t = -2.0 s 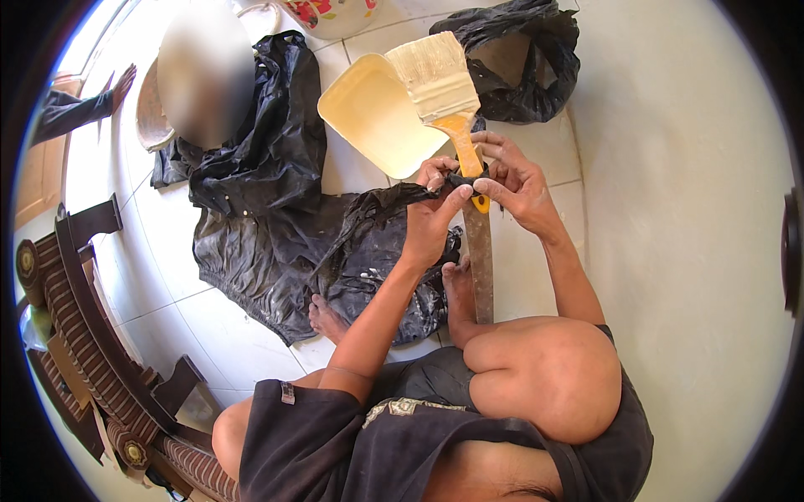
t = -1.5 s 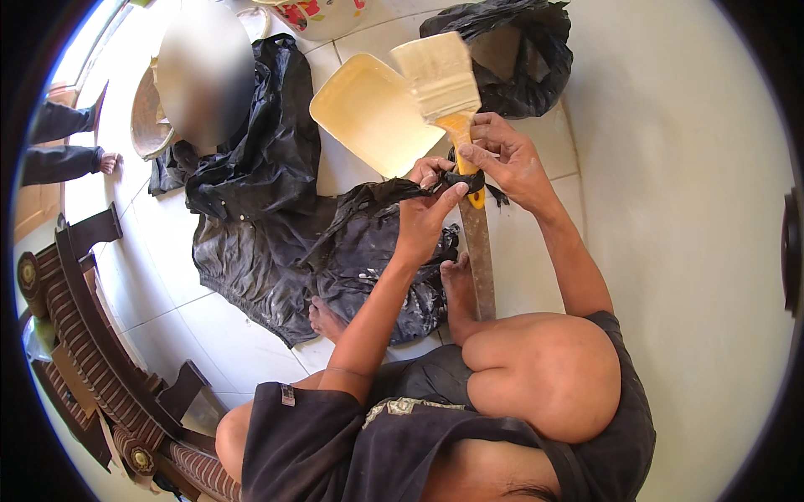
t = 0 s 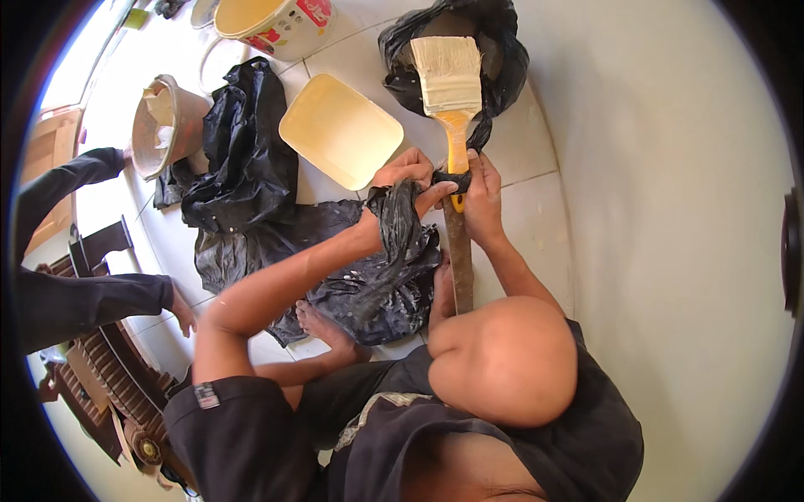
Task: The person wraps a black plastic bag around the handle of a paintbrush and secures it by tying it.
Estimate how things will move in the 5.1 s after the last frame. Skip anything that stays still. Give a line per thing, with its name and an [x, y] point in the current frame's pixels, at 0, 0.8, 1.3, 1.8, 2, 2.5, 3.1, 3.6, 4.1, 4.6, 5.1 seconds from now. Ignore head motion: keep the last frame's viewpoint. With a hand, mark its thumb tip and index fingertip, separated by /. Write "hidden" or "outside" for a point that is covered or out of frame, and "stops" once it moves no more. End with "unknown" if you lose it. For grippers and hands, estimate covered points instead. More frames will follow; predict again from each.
yellow-handled paintbrush: [452, 109] [419, 100] [433, 111] [441, 107] [444, 106] [453, 110] [441, 122] [429, 126] [408, 135] [383, 145] [384, 139]
twisted black plastic bag strip: [402, 207] [357, 225] [378, 243] [403, 238] [387, 240] [393, 243] [414, 238] [405, 253] [465, 214] [467, 200] [468, 190]
flat wooden stick: [460, 251] [435, 269] [442, 267] [439, 262] [437, 272] [439, 274] [442, 282] [444, 268] [448, 279] [442, 278] [439, 280]
left hand: [451, 190]/[416, 194] [418, 196]/[379, 205] [421, 204]/[392, 221] [426, 205]/[409, 188] [425, 200]/[407, 190] [417, 199]/[412, 191] [386, 233]/[399, 213] [409, 230]/[398, 227] [411, 241]/[423, 235] [405, 235]/[423, 225] [395, 227]/[423, 216]
right hand: [471, 151]/[452, 164] [452, 148]/[436, 160] [461, 152]/[443, 167] [462, 147]/[444, 159] [465, 149]/[444, 160] [470, 152]/[449, 162] [465, 158]/[443, 173] [460, 159]/[440, 178] [448, 165]/[438, 184] [430, 191]/[429, 186] [433, 191]/[431, 182]

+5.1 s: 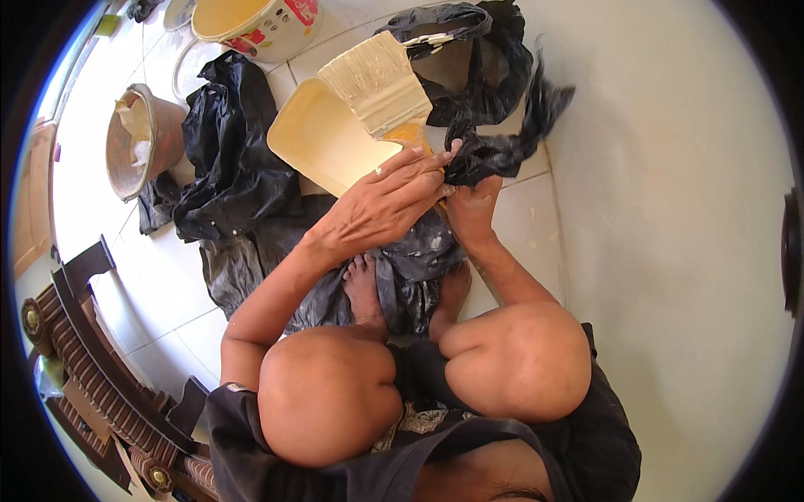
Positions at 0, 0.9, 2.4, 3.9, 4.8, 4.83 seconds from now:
yellow-handled paintbrush: [394, 115] [375, 138] [373, 124] [391, 123] [444, 118] [445, 118]
twisted black plastic bag strip: [484, 157] [459, 144] [425, 168] [418, 187] [434, 176] [437, 176]
flat wooden stick: [465, 254] [466, 269] [435, 269] [446, 264] [462, 267] [465, 267]
left hand: [417, 202]/[446, 185] [438, 184]/[441, 169] [424, 205]/[412, 154] [431, 194]/[419, 148] [441, 194]/[435, 148] [436, 191]/[436, 149]
right hand: [447, 165]/[443, 157] [446, 170]/[433, 169] [432, 166]/[424, 159] [436, 163]/[424, 150] [445, 156]/[439, 154] [444, 157]/[439, 155]

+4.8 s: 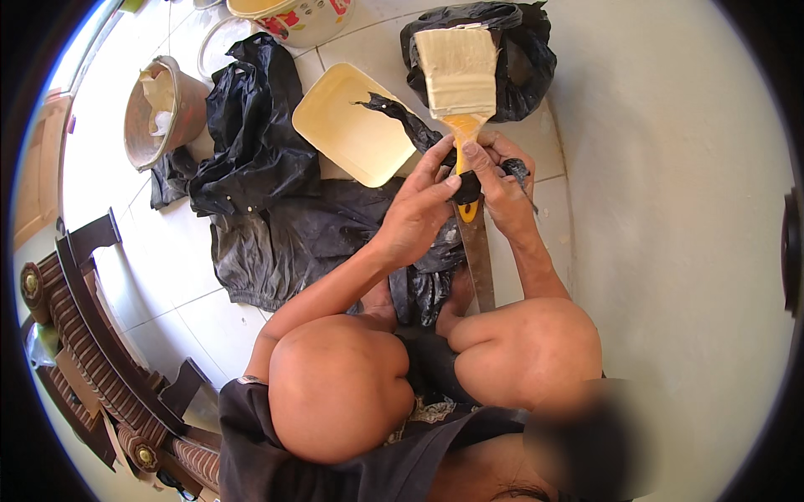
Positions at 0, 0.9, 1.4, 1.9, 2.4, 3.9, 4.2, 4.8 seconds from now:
yellow-handled paintbrush: [462, 108] [495, 101] [475, 99] [440, 108] [430, 108] [408, 151] [404, 153] [389, 156]
twisted black plastic bag strip: [452, 163] [457, 165] [454, 178] [449, 179] [448, 166] [420, 194] [412, 191] [402, 193]
flat wooden stick: [476, 254] [471, 250] [465, 252] [458, 253] [476, 241] [444, 200] [430, 210] [440, 219]
left hand: [451, 176]/[451, 138] [418, 162]/[425, 155] [440, 171]/[441, 167] [460, 195]/[438, 187] [444, 188]/[431, 187] [409, 202]/[403, 204] [400, 208]/[390, 210] [388, 210]/[383, 199]
right hand: [460, 144]/[455, 143] [481, 136]/[481, 138] [465, 139]/[473, 140] [458, 140]/[455, 123] [498, 142]/[476, 159] [425, 206]/[434, 177] [407, 198]/[420, 165] [404, 198]/[408, 174]

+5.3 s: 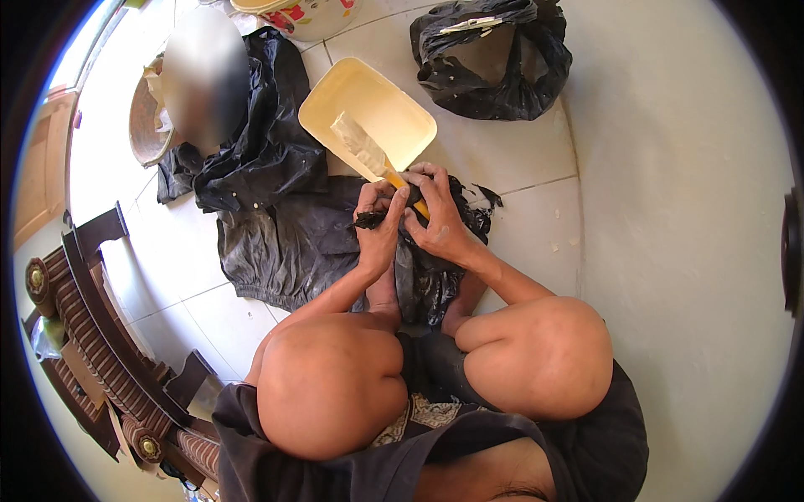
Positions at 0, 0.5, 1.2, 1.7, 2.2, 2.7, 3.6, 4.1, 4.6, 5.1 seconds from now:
yellow-handled paintbrush: [376, 163] [360, 170] [362, 149] [347, 158] [364, 150] [348, 148] [363, 143] [369, 135] [370, 132] [358, 140]
twisted black plastic bag strip: [404, 198] [397, 200] [402, 188] [392, 193] [406, 179] [395, 175] [399, 176] [402, 174] [404, 171] [403, 167]
flat wooden stick: [455, 238] [448, 229] [459, 220] [440, 222] [461, 233] [449, 232] [454, 254] [457, 257] stops
left hand: [404, 194]/[395, 189] [387, 196]/[386, 196] [378, 183]/[383, 175] [375, 189]/[380, 178] [380, 182]/[388, 175] [377, 177]/[381, 169] [381, 171]/[386, 159] [386, 168]/[387, 176] [390, 165]/[391, 163] [409, 185]/[397, 166]
right hand: [408, 209]/[408, 176] [455, 233]/[461, 213] [452, 243]/[460, 212] [439, 238]/[444, 205] [439, 220]/[448, 189] [430, 220]/[448, 179] [414, 210]/[424, 180] [414, 204]/[422, 188] [419, 198]/[426, 187] [423, 197]/[430, 187]

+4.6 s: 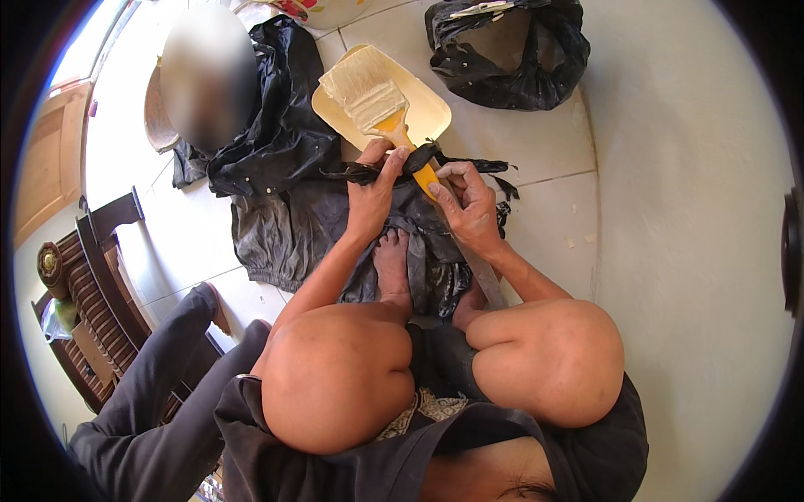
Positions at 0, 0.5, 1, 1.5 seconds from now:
yellow-handled paintbrush: [384, 118] [373, 126] [378, 119] [356, 137]
flat wooden stick: [472, 251] [471, 252] [473, 254] [457, 222]
left hand: [405, 151]/[405, 149] [423, 171]/[412, 153] [425, 164]/[408, 146] [399, 177]/[393, 152]
right hand: [434, 186]/[441, 174] [438, 185]/[445, 175] [438, 184]/[445, 175] [462, 176]/[465, 172]

